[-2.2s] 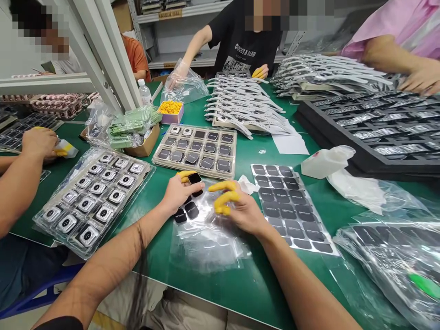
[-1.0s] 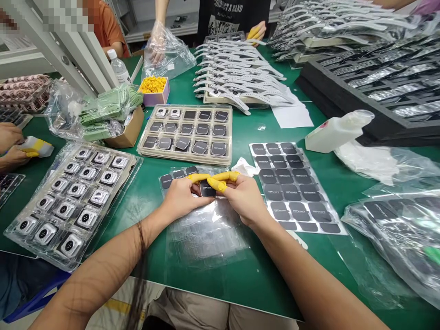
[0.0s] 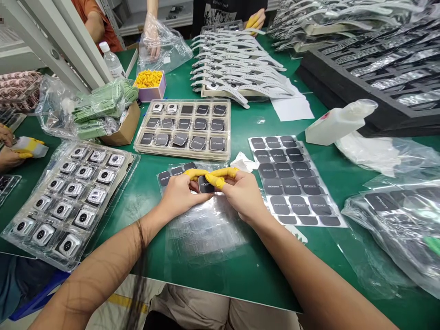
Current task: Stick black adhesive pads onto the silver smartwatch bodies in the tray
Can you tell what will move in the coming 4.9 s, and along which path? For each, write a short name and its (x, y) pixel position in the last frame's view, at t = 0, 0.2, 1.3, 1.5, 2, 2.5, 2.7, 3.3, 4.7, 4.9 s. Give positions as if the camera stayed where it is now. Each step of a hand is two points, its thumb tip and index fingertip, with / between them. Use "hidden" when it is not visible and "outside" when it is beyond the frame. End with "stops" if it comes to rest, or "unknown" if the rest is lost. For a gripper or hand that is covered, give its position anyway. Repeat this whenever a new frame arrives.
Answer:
silver smartwatch body: (206, 184) (206, 184) (186, 164) (181, 125) (186, 109) stops
silver smartwatch body: (172, 108) (172, 108) (172, 108) (172, 108) (168, 104) (201, 172) (206, 187) (205, 183) (167, 155) (172, 161)
black adhesive pad: (206, 185) (206, 185) (186, 164) (181, 125) (186, 109) stops
small crumpled white wipe: (244, 163) (244, 163) (244, 163) (244, 163) (244, 163) (244, 163) (244, 163) (222, 174) (243, 155) (243, 155)
left hand: (212, 196)/(209, 178) (212, 196)/(208, 178) (197, 173)/(188, 157) (192, 134)/(183, 116) (170, 111)/(167, 107) (215, 176)/(208, 173) (214, 196)/(213, 181) (214, 198)/(206, 177) (183, 166)/(169, 146) (186, 166)/(178, 158)
right hand: (205, 179)/(209, 176) (205, 178)/(210, 176) (204, 190)/(198, 172) (196, 196)/(193, 181) (199, 192)/(195, 181) (220, 183)/(217, 172) (217, 187)/(214, 189) (224, 175)/(220, 173) (186, 183)/(181, 182) (186, 189)/(180, 193)

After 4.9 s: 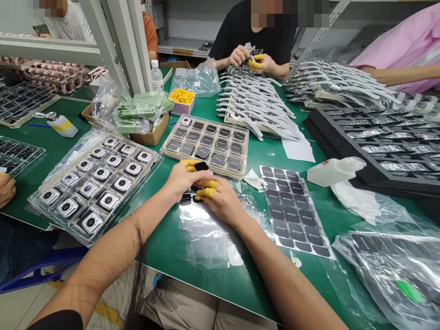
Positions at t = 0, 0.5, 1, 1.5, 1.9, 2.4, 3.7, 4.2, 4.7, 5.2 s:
silver smartwatch body: (201, 167) (229, 201) (232, 206) (231, 206) (232, 206) (232, 206) (230, 208) (229, 202) (207, 156) (199, 122)
black adhesive pad: (197, 197) (237, 206) (229, 208) (228, 207) (229, 207) (229, 207) (228, 208) (228, 202) (211, 155) (199, 122)
left hand: (213, 174)/(204, 166) (233, 217)/(234, 196) (235, 223)/(234, 202) (234, 224)/(233, 201) (233, 223)/(234, 201) (234, 223)/(233, 203) (234, 224)/(234, 202) (232, 218)/(230, 196) (219, 167)/(210, 154) (184, 121)/(187, 116)
right hand: (203, 194)/(197, 197) (241, 195)/(240, 199) (236, 205)/(231, 201) (236, 207)/(231, 201) (241, 209)/(233, 203) (240, 209)/(235, 202) (236, 205)/(231, 200) (241, 200)/(241, 179) (220, 201)/(216, 189) (218, 199)/(212, 194)

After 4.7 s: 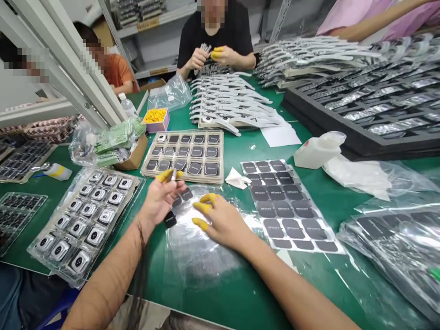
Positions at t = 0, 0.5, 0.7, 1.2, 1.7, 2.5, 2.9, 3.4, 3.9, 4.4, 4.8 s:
silver smartwatch body: (173, 175) (173, 140) stops
silver smartwatch body: (162, 138) (162, 138) (161, 136) (185, 151) (192, 207) (199, 207) (198, 208) (203, 211) (153, 189) (143, 184) (148, 187)
black adhesive pad: (188, 169) (173, 140) stops
small crumpled white wipe: (237, 179) (237, 179) (237, 179) (237, 179) (237, 179) (205, 204) (207, 204) (234, 181) stops
left hand: (184, 183)/(180, 170) (160, 140)/(163, 135) (159, 142)/(160, 140) (176, 149)/(177, 143) (197, 202)/(198, 192) (208, 221)/(206, 199) (209, 220)/(206, 199) (211, 225)/(211, 207) (176, 194)/(169, 180) (169, 185)/(159, 168) (172, 188)/(163, 170)
right hand: (200, 214)/(196, 202) (200, 212)/(196, 208) (199, 211)/(196, 207) (214, 198)/(211, 184) (215, 201)/(214, 211) (204, 208)/(201, 207) (209, 200)/(209, 202) (222, 191)/(227, 185) (172, 220)/(169, 209) (176, 212)/(174, 202) (180, 212)/(175, 211)

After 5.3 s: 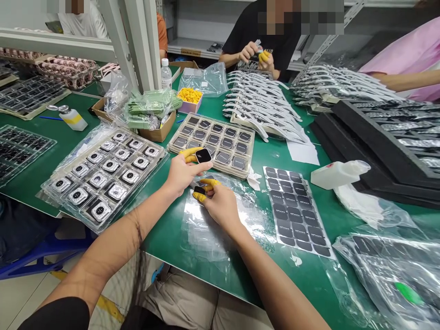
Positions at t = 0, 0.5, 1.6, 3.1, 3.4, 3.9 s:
silver smartwatch body: (203, 156) (209, 165) (238, 196) (234, 195) (232, 190) (230, 191)
black adhesive pad: (199, 191) (190, 204) (238, 196) (233, 195) (231, 191) (229, 191)
left hand: (215, 165)/(204, 151) (219, 173)/(212, 164) (235, 210)/(232, 202) (233, 209)/(232, 193) (233, 205)/(229, 186) (231, 206)/(228, 186)
right hand: (196, 195)/(199, 183) (200, 205)/(193, 207) (242, 192)/(240, 192) (245, 192)/(252, 178) (234, 206)/(231, 181) (239, 193)/(240, 177)

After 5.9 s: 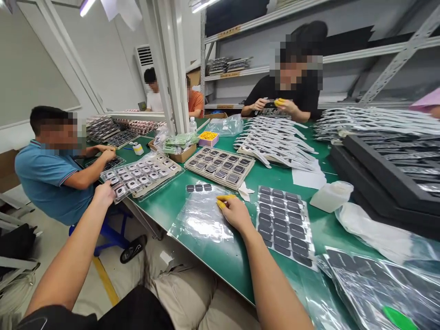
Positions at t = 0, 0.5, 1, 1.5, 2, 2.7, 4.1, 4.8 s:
silver smartwatch body: hidden (214, 163) (235, 176) (238, 173) (237, 172) (237, 172) (239, 173) (218, 185)
clear tray of smartwatch bodies: (136, 174) (185, 154) (215, 161) (217, 161) (217, 162) (218, 155) stops
left hand: (114, 179)/(116, 176) (155, 153)/(163, 154) (202, 143)/(200, 144) (198, 148)/(194, 147) (198, 149)/(195, 152) (227, 168)/(228, 167) (237, 176)/(236, 172) (220, 192)/(226, 188)
right hand: (220, 202)/(217, 201) (218, 200)/(215, 198) (218, 197)/(215, 196) (219, 198)/(216, 198) (219, 198)/(216, 198) (218, 198)/(217, 197) (221, 197)/(218, 197) (225, 191)/(221, 186)

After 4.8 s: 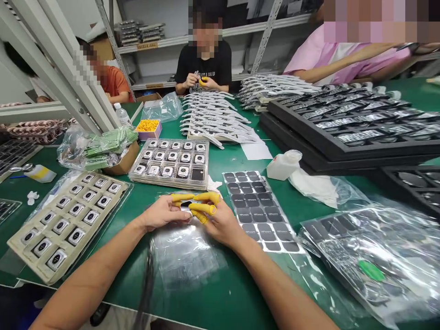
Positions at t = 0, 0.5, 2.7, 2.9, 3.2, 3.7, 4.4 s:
white cleaning wipe: hidden hidden (323, 181) (323, 181) (336, 188) (378, 194) (334, 222)
left hand: (193, 217)/(196, 201) (189, 203)/(191, 196) (197, 223)/(195, 201) stops
right hand: (198, 212)/(191, 206) (203, 201)/(203, 211) (334, 193)/(343, 191) (335, 195)/(338, 189) (327, 198)/(340, 200) (397, 186)/(404, 183) (343, 227)/(357, 232)

